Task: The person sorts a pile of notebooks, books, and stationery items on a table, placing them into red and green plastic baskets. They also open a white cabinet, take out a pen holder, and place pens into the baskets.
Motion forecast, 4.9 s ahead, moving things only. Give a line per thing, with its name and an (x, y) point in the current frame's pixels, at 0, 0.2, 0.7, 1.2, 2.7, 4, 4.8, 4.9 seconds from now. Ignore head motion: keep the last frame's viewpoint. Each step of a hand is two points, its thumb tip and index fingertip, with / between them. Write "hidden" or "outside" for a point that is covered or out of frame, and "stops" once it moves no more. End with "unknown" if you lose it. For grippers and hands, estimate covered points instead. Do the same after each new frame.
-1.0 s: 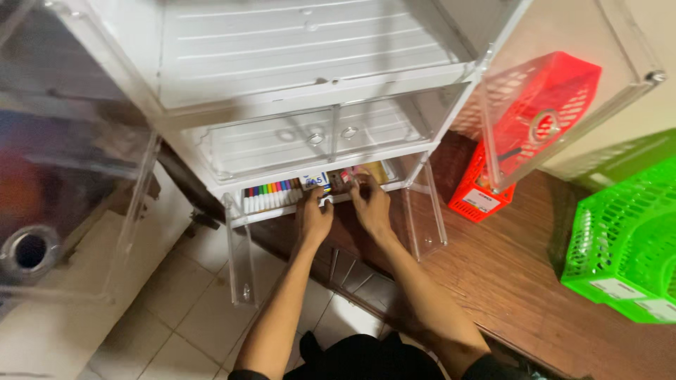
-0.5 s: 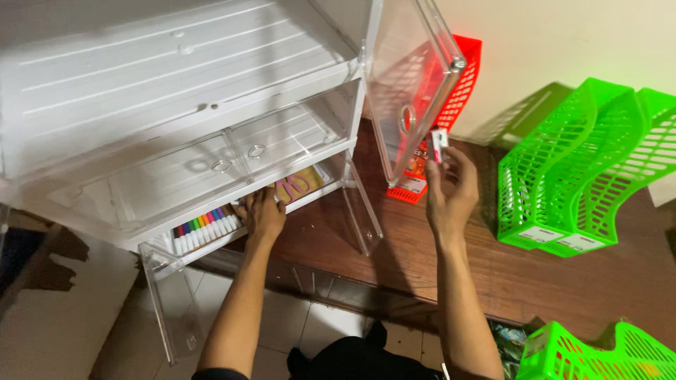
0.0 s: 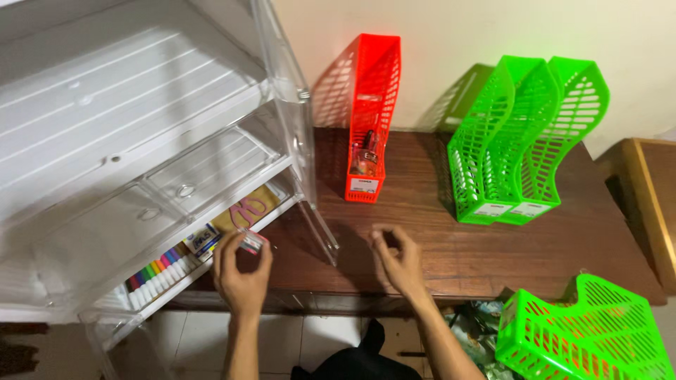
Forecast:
small white and red box: (251, 243) (357, 275) (566, 243) hidden hidden hidden hidden hidden
blue, yellow and white box: (203, 242) (203, 242) (203, 242) (203, 242) (209, 234) (588, 199) (556, 161) (556, 161)
left hand: (268, 245)/(247, 234) (361, 286)/(343, 259) (470, 287)/(469, 255) (487, 256)/(490, 233) (221, 259)/(197, 247) (463, 291)/(467, 273) (501, 282)/(506, 265) (486, 293)/(491, 277)
right hand: (376, 237)/(375, 230) (373, 276)/(368, 263) (546, 250)/(570, 239) (554, 212)/(568, 206) (209, 227)/(221, 221) (606, 215)/(627, 212) (586, 212)/(591, 205) (558, 243)/(558, 235)

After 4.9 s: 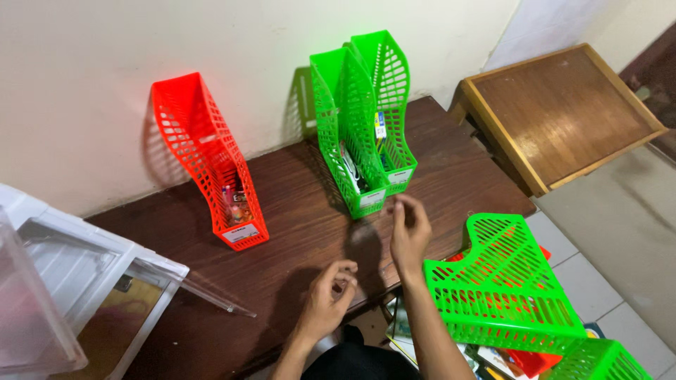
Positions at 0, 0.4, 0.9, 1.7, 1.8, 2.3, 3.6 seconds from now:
pink scissors: (107, 312) (107, 312) (107, 312) (86, 345) (83, 350) (66, 377) (197, 203)
pack of colored markers: outside outside outside outside outside outside (278, 356)
left hand: (354, 284)/(354, 266) (263, 361)/(262, 345) outside outside outside outside (245, 375)/(248, 336)
right hand: (397, 207)/(395, 200) (291, 364)/(281, 364) (121, 353)/(109, 344) (96, 328)/(91, 287) (97, 321)/(89, 293) outside/(51, 367) (238, 228)/(239, 208)

